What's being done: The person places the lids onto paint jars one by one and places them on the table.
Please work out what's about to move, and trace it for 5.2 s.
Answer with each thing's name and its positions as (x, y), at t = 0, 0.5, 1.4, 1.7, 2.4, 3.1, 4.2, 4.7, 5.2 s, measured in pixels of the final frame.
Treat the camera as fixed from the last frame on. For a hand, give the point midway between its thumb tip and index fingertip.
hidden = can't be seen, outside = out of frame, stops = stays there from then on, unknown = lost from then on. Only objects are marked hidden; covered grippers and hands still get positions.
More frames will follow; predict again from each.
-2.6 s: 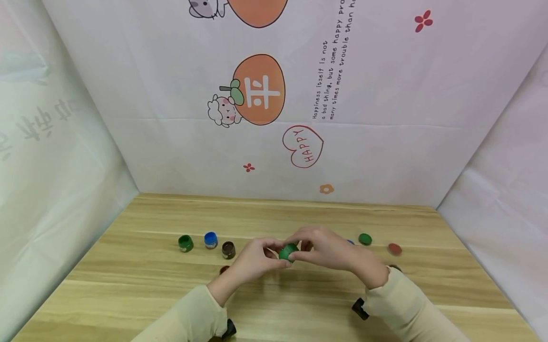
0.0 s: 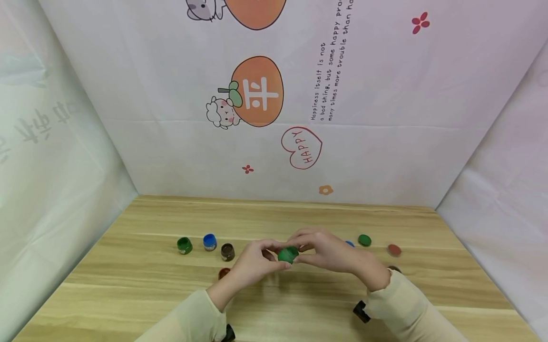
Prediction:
light green paint jar: (284, 256) (284, 254) (296, 247) (308, 251) (323, 260) (325, 265) stops
light green lid: (291, 254) (290, 251) (301, 242) (312, 246) (326, 256) (327, 260) stops
reddish-brown paint jar: (223, 273) (223, 273) (223, 273) (223, 273) (223, 273) (225, 278) (228, 272) (234, 266) (240, 251)
left hand: (295, 257) (293, 255) (281, 244) (266, 247) (244, 262) (232, 281) (236, 276) (245, 269) (251, 253)
right hand: (293, 255) (291, 253) (303, 245) (313, 249) (326, 259) (327, 264) (328, 262) (344, 255) (370, 246)

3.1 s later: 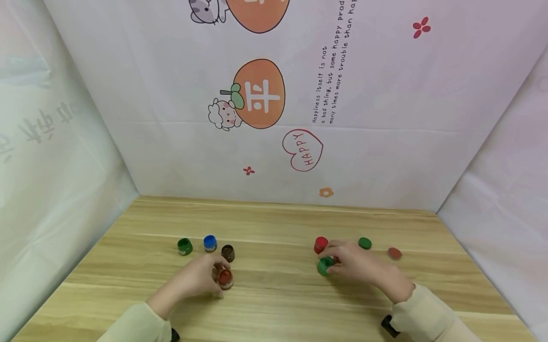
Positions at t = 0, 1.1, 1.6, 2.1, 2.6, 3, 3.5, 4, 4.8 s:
reddish-brown paint jar: (225, 278) (228, 273) (235, 266) (242, 252) (249, 244) (257, 245) (261, 245) (266, 246) (270, 245)
reddish-brown lid: (395, 253) (395, 253) (395, 253) (395, 253) (395, 253) (395, 253) (398, 249) (396, 245) (372, 236)
left hand: (232, 283) (236, 278) (245, 270) (251, 255) (259, 247) (266, 248) (270, 248) (274, 248) (279, 247)
right hand: (327, 266) (328, 264) (344, 257) (370, 249) (387, 247) (394, 249) (397, 251) (394, 246) (368, 239)

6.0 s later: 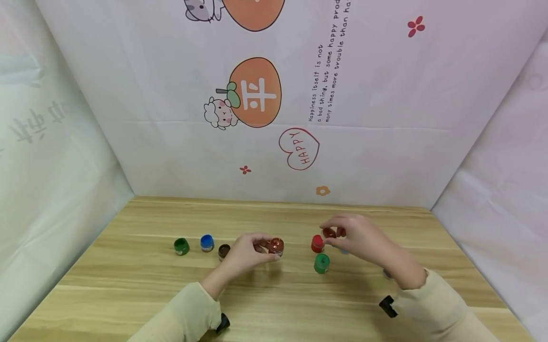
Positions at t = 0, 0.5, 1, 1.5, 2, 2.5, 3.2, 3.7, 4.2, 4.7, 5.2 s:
reddish-brown paint jar: (276, 247) (280, 249) (282, 251) (283, 254) (284, 255) stops
reddish-brown lid: (330, 233) (308, 238) (293, 247) (290, 250) (291, 251) stops
left hand: (284, 250) (287, 252) (291, 255) (294, 258) stops
right hand: (329, 236) (308, 242) (294, 251) (290, 254) (291, 257) (290, 254) (291, 254) (292, 259) (288, 253) (294, 259) (294, 259)

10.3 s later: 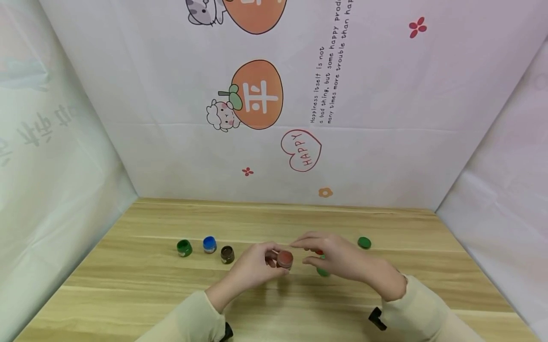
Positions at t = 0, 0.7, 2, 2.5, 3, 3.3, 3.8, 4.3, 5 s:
reddish-brown paint jar: (283, 261) (275, 272) (274, 286) stops
reddish-brown lid: (286, 257) (278, 269) (275, 280) stops
dark brown paint jar: (227, 255) (227, 255) (227, 255) (227, 255) (227, 255) (227, 253) (227, 252) (227, 248) (236, 241)
dark brown lid: (394, 272) (394, 272) (394, 272) (394, 274) (394, 274) (393, 274) (391, 272) (384, 268) (366, 260)
left hand: (294, 264) (286, 277) (281, 282) (266, 250) (240, 251) (239, 253) (236, 252) (235, 251) (245, 242)
right hand: (303, 255) (344, 252) (394, 274) (395, 276) (395, 276) (396, 277) (394, 276) (386, 270) (367, 262)

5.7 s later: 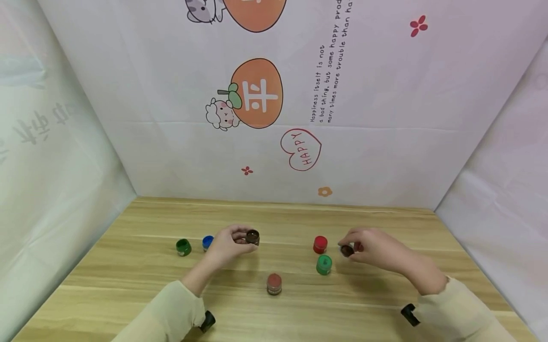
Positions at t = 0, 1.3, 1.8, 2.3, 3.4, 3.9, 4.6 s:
dark brown paint jar: (253, 238) (280, 250) (285, 252) (286, 254) (288, 254) stops
dark brown lid: (347, 250) (303, 240) (291, 246) (290, 250) (291, 251) stops
left hand: (260, 240) (287, 251) (290, 255) (292, 257) (295, 257) stops
right hand: (348, 253) (305, 244) (294, 251) (292, 255) (293, 251) (296, 257) (301, 253)

